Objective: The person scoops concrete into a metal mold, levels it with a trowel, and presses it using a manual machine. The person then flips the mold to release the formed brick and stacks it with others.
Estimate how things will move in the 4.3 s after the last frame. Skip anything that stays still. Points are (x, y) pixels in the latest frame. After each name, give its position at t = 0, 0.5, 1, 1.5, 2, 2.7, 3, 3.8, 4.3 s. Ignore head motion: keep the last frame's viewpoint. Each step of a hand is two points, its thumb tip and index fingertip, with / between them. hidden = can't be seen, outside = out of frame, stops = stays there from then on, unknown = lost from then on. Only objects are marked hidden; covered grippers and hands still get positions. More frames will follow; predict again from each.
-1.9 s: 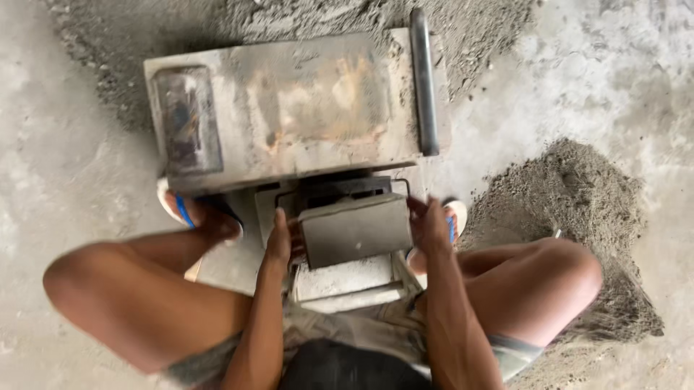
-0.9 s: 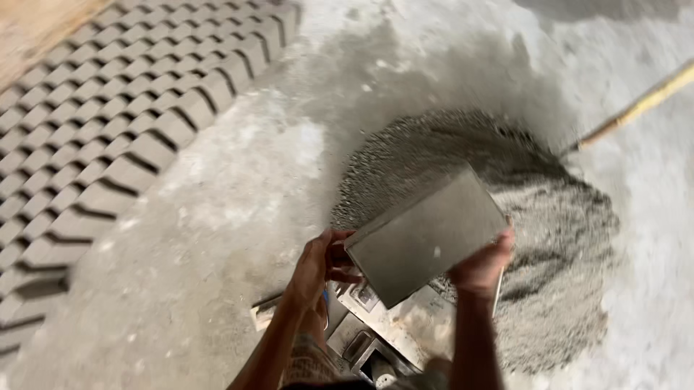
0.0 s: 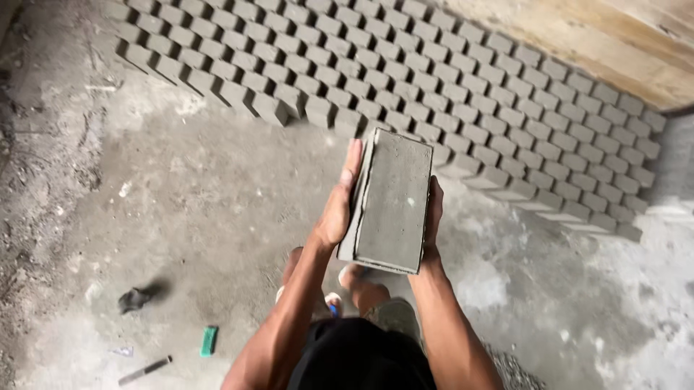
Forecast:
fresh grey concrete brick: (390, 200) (290, 99) (292, 129) (299, 141) (301, 140) (285, 92) (285, 92) hidden hidden
black riveted base plate: hidden (288, 153) (290, 166) (297, 169) (301, 168) (270, 159) (316, 164) outside outside
left hand: (350, 174)/(359, 146) (267, 85)/(273, 75) (279, 123)/(285, 120) (284, 132)/(289, 131) (286, 134)/(291, 136) (261, 122)/(271, 130) (283, 113)/(287, 112) outside outside
right hand: (419, 174)/(398, 165) (309, 99)/(314, 91) (306, 144)/(305, 144) (314, 157)/(312, 158) (315, 152)/(311, 155) (289, 126)/(294, 137) (326, 157)/(344, 165) outside outside

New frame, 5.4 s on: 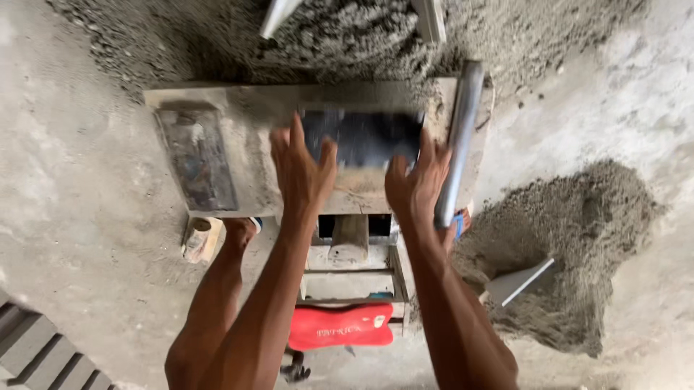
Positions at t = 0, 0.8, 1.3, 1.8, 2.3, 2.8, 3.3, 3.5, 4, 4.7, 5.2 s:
black riveted base plate: (361, 138) (342, 171) (342, 171) (342, 171) (342, 171) (339, 185) (335, 175) (342, 179) stops
metal brick mold with handles: (354, 229) (354, 229) (354, 229) (354, 229) (354, 229) (354, 229) (354, 229) (354, 229) (354, 229) (336, 269) (345, 183)
red seat pad: (340, 326) (337, 325) (343, 326) (345, 317) (350, 315) hidden hidden hidden (345, 302) hidden hidden
left hand: (329, 147)/(296, 120) (298, 335)/(282, 324) (299, 303)/(287, 308) (300, 305)/(286, 301) (302, 302)/(305, 300) (291, 214)/(289, 192) (304, 206)/(293, 196) (294, 211)/(287, 215) (292, 229)/(292, 230) (231, 249)/(252, 250) (229, 172)/(244, 172)
right hand: (406, 167)/(422, 132) (379, 326)/(392, 324) (387, 322)/(403, 306) (392, 311)/(408, 298) (400, 302)/(410, 284) (359, 210)/(375, 235) (374, 207)/(385, 196) (384, 208)/(399, 200) (415, 231)/(423, 226) (451, 245)/(432, 260) (457, 161)/(438, 166)

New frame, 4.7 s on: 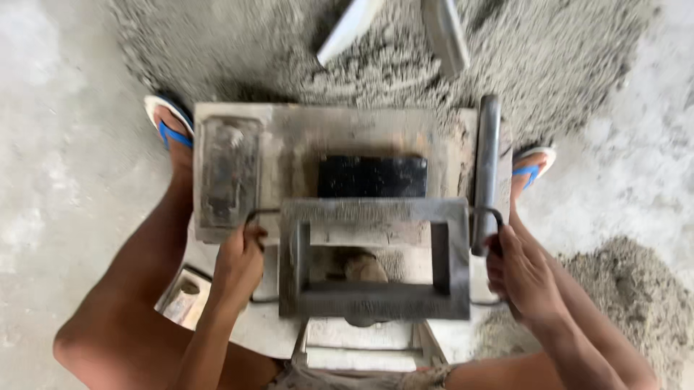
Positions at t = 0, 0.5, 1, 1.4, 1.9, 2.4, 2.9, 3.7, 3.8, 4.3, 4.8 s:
metal brick mold with handles: (374, 258) (384, 171) (379, 161) stops
silver metal scraper plate: (349, 29) (349, 29) outside outside (285, 10) (325, 4) outside (377, 42) (388, 66) outside (284, 15)
silver metal scraper plate: (446, 35) (446, 35) outside outside (456, 5) (433, 24) outside (414, 85) (437, 101) (450, 62) (374, 69)
left hand: (254, 227)/(272, 243) (272, 144)/(281, 158) (365, 20)/(343, 3) outside (276, 33)/(271, 54) (329, 44)/(330, 53) (332, 20)/(333, 30) (354, 61)/(362, 58) (360, 93)/(365, 93) (324, 20)/(318, 6) (276, 55)/(266, 53)
right hand: (506, 229)/(485, 254) (495, 151)/(474, 164) (455, 3)/outside outside (471, 12)/(468, 36) (423, 35)/(422, 54) (486, 5)/(464, 33) (448, 123)/(437, 134) (483, 139)/(459, 123) (495, 70)/(477, 59) (374, 61)/(368, 58)

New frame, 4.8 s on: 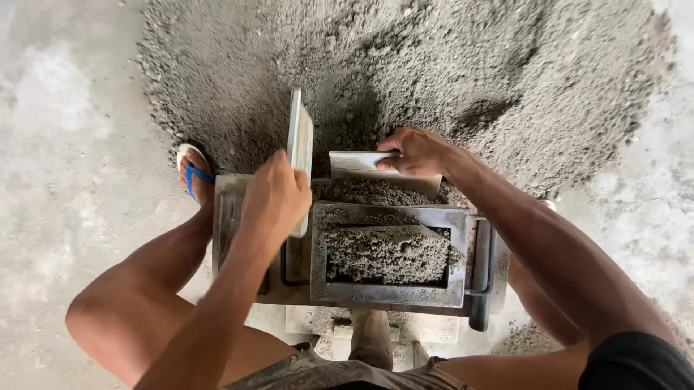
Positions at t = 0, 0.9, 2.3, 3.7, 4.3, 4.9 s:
silver metal scraper plate: (300, 157) (351, 261) (270, 256) (395, 146) stops
silver metal scraper plate: (382, 170) (412, 235) (529, 286) hidden (463, 145) (463, 145)
wooden tamper block with handle: hidden hidden hidden (195, 337) (57, 346) (406, 274)
left hand: (292, 178)/(283, 164) (356, 293)/(344, 268) (265, 295)/(258, 289) (225, 327)/(196, 310) (73, 350)/(32, 337) (431, 305)/(411, 259)
right hand: (382, 167)/(377, 158) (440, 300)/(430, 253) (532, 305)/(543, 329) (114, 340)/(115, 324) (87, 291)/(115, 301) (496, 228)/(509, 227)

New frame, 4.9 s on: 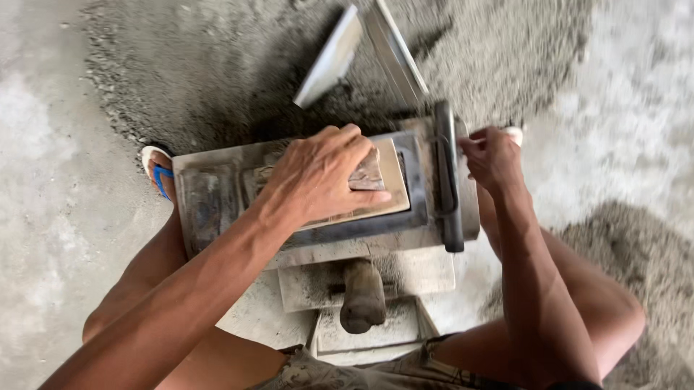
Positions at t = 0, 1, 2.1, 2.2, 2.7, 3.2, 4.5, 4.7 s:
wooden tamper block with handle: (356, 182) (343, 170) (358, 166) (359, 167) (350, 171) (348, 171) (96, 231) (196, 303)
steel pipe: (448, 175) (557, 221) (386, 243) (379, 262) (390, 222) (387, 234) (435, 180) (435, 180)
left hand: (384, 205)/(360, 169) (406, 210)/(382, 180) (318, 237)/(304, 176) (316, 241)/(305, 179) (319, 241)/(305, 177) (328, 238)/(310, 172) (47, 312)/outside (156, 345)/(128, 337)
right hand: (456, 146)/(470, 146) (571, 115)/(544, 114) (393, 217)/(369, 217) (360, 219)/(355, 252) (384, 236)/(373, 243) (383, 214)/(366, 236) (19, 336)/outside (111, 382)/(94, 351)

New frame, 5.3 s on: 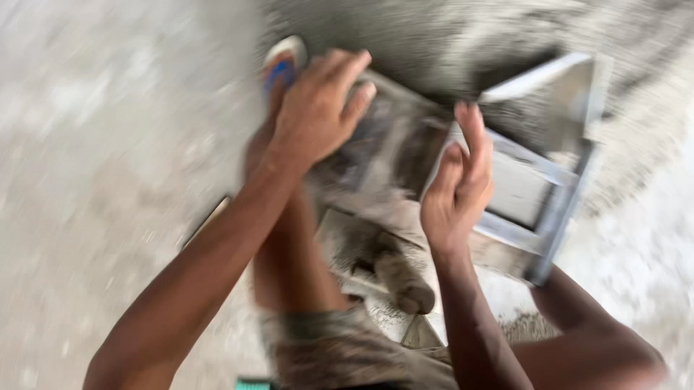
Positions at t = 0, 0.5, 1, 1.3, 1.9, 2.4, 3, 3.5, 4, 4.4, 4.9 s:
blue-grey flat trowel plate: outside outside outside outside (425, 354) outside outside (543, 253) (452, 180) (521, 211) (566, 178)
left hand: (372, 91)/(369, 55) (504, 217)/(523, 185) outside outside outside outside outside (506, 173)/(514, 147) (461, 137)/(471, 106) (493, 176)/(498, 147) (500, 172)/(505, 145)
right hand: (461, 151)/(477, 115) (539, 190)/(560, 159) outside outside (448, 351)/(441, 346) outside outside (550, 264)/(553, 267) (472, 191)/(515, 168) (552, 216)/(598, 210) (593, 188)/(613, 183)

